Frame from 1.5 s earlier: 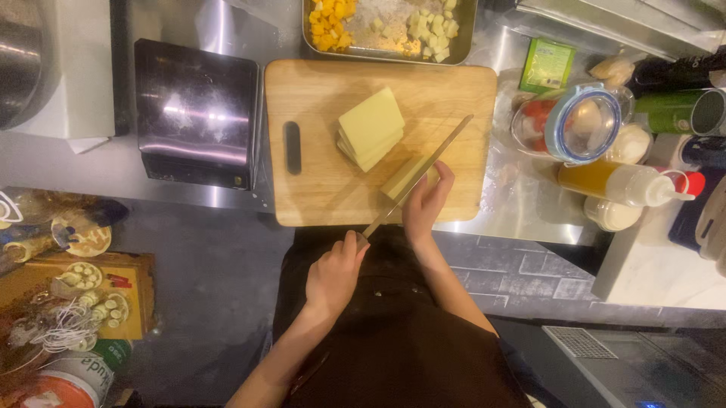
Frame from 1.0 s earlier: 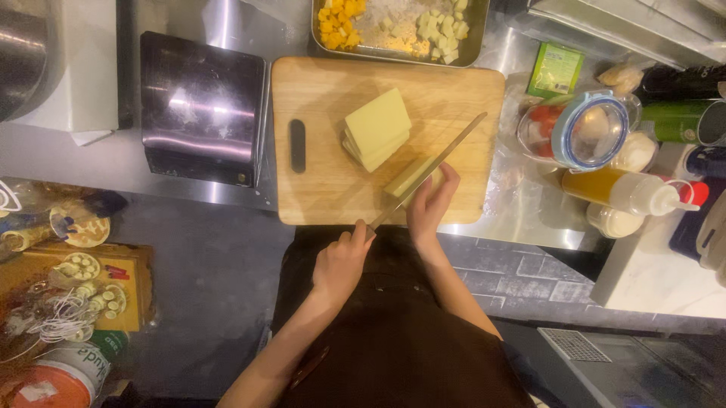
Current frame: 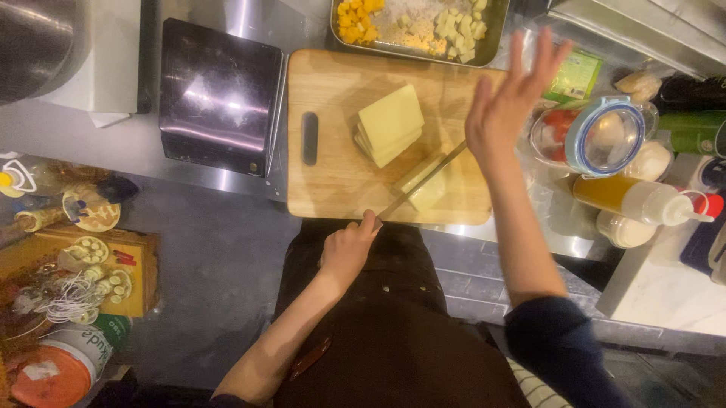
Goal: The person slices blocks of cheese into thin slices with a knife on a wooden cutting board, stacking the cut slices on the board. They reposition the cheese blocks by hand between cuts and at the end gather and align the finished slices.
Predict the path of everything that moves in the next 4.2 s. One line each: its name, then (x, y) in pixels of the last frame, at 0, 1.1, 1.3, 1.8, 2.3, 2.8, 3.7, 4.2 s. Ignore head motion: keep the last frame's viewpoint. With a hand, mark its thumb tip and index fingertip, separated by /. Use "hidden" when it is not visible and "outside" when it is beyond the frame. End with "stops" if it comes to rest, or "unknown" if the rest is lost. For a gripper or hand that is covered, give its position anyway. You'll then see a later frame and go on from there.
long serrated knife: (415, 188) (416, 184) (415, 184) (413, 182) (412, 179) (411, 177) (377, 204) (349, 237)
left hand: (377, 230)/(366, 217) (375, 229)/(366, 213) (377, 226)/(366, 215) (377, 217)/(366, 209) (364, 209)/(362, 208) (375, 205)/(362, 198) (344, 239)/(329, 238) (305, 288)/(288, 287)
right hand: (490, 82)/(519, 41) (458, 71)/(477, 29) (457, 70)/(473, 24) (452, 67)/(468, 20) (445, 63)/(465, 15) (461, 69)/(476, 29) (409, 202)/(438, 163) (413, 202)/(440, 161)

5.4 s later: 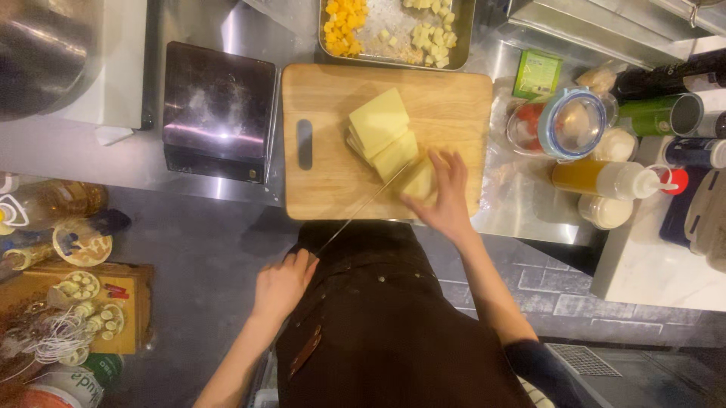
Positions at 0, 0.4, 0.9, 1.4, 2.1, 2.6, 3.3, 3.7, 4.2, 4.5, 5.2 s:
long serrated knife: (349, 220) (301, 240) (328, 195) (366, 181) (409, 183) stops
pale yellow cheese block: (420, 180) (421, 184) (421, 184) (414, 183) (409, 173) stops
thin yellow cheese slice: (396, 156) (397, 162) (386, 122) stops
left hand: (314, 263)/(299, 263) (262, 297)/(245, 302) (298, 256)/(286, 256) (334, 233)/(322, 231) (371, 231)/(355, 224) (370, 231)/(355, 225) (371, 233)/(355, 231) (369, 233)/(353, 231) (368, 231)/(353, 231) (369, 232)/(355, 230) (369, 230)/(355, 224)
right hand: (408, 194)/(433, 150) (409, 159)/(415, 127) (413, 128)/(432, 90) (400, 198)/(431, 150) (419, 172)/(434, 152) (420, 170)/(433, 153) (421, 171)/(433, 156) (421, 171)/(432, 158) (419, 173)/(431, 158) (469, 94)/(495, 63) (442, 70)/(452, 35)

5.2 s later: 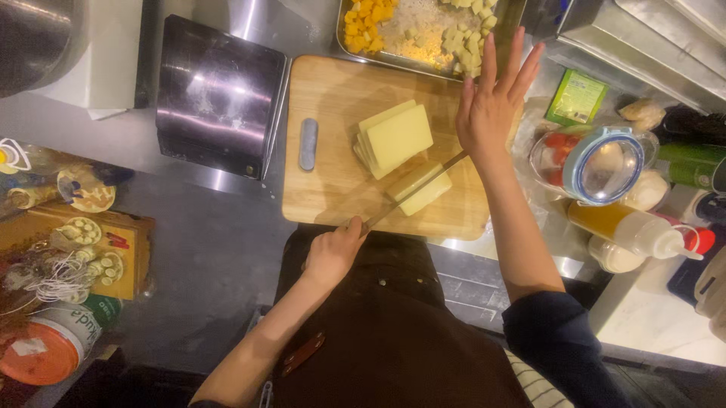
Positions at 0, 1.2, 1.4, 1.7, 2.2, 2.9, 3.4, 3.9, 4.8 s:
long serrated knife: (408, 194) (407, 193) (406, 193) (405, 188) (403, 183) (390, 178) (357, 214) (330, 237) (407, 199)
left hand: (366, 235)/(353, 227) (362, 233)/(352, 219) (362, 229)/(352, 221) (361, 221)/(350, 219) (348, 207)/(344, 209) (364, 213)/(351, 207) (310, 260)/(300, 253) (280, 285)/(269, 277) (366, 235)/(352, 230)
right hand: (471, 78)/(489, 43) (469, 75)/(489, 35) (469, 71)/(489, 32) (467, 71)/(489, 29) (484, 79)/(502, 48) (406, 208)/(421, 172) (407, 204)/(422, 167) (402, 211)/(434, 169) (433, 180)/(454, 162)

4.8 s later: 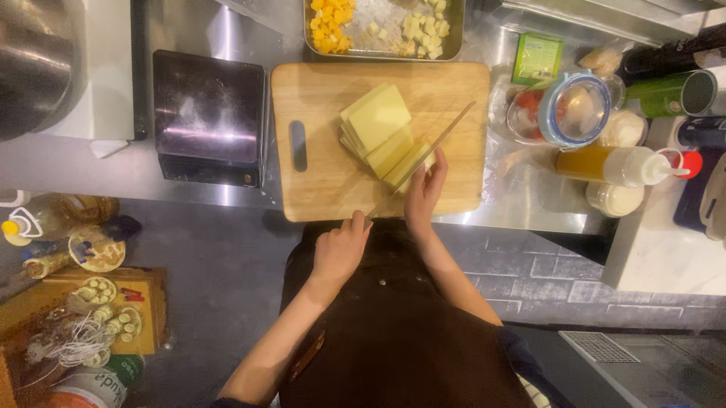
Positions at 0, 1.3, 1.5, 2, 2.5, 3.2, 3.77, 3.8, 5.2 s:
long serrated knife: (402, 184) (412, 174) (417, 169) (400, 188) (381, 212) (386, 193) (396, 178) (396, 178) (402, 184)
left hand: (369, 227)/(355, 223) (381, 218)/(366, 215) (385, 213)/(371, 208) (367, 234)/(356, 229) (346, 253)/(336, 245) (353, 232)/(345, 229) (362, 209)/(356, 202) (362, 209)/(357, 201) (375, 229)/(356, 226)
right hand: (422, 161)/(439, 141) (423, 164)/(439, 146) (423, 163)/(438, 146) (421, 165)/(435, 147) (423, 166)/(432, 151) (418, 168)/(429, 152) (408, 168)/(433, 147) (403, 170)/(435, 146) (423, 159)/(436, 144)

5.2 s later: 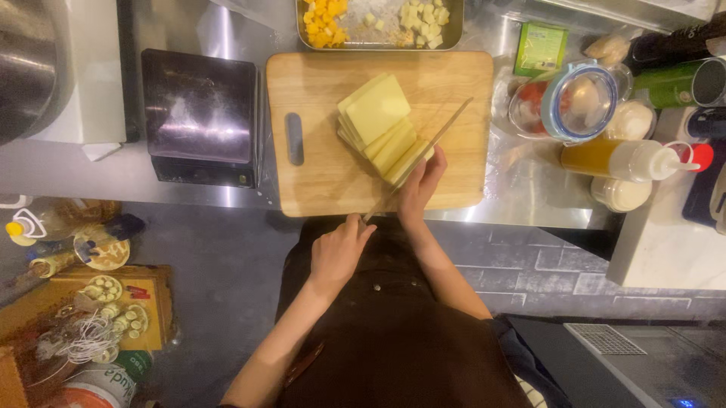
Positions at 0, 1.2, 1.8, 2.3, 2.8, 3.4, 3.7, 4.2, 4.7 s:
long serrated knife: (402, 181) (423, 160) (398, 193) (391, 200) (400, 186) (407, 174) (408, 173) (403, 170) (404, 168)
left hand: (374, 227)/(355, 224) (392, 205)/(374, 196) (367, 237)/(353, 233) (360, 243)/(345, 242) (370, 226)/(356, 222) (376, 215)/(365, 202) (376, 210)/(364, 200) (375, 209)/(362, 198) (364, 202)/(358, 203)
right hand: (422, 155)/(436, 139) (427, 156)/(436, 143) (428, 156)/(435, 144) (432, 155)/(436, 144) (430, 155)/(435, 145) (427, 155)/(433, 143) (439, 148)/(450, 134) (432, 63)/(441, 17) (427, 67)/(435, 21)

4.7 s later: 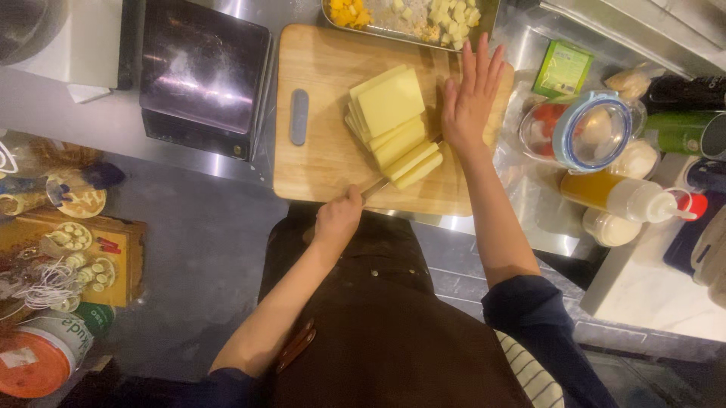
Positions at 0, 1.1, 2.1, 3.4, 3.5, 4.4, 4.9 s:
long serrated knife: (405, 167) (391, 169) (349, 204) (387, 183) (394, 181) (397, 172) (424, 165)
pale yellow cheese block: (416, 167) (411, 163) (414, 168) (452, 159) (452, 159) (442, 163) (452, 149)
left hand: (359, 194)/(352, 194) (368, 196)/(350, 189) (312, 242)/(299, 236) (370, 220)/(361, 210) (378, 221)/(367, 212) (367, 225)/(357, 217) (402, 206)/(391, 203)
right hand: (448, 68)/(465, 21) (391, 183)/(412, 155) (384, 173)/(418, 150) (446, 184)/(480, 145) (431, 179)/(482, 139) (428, 180)/(449, 129) (445, 155)/(464, 133)

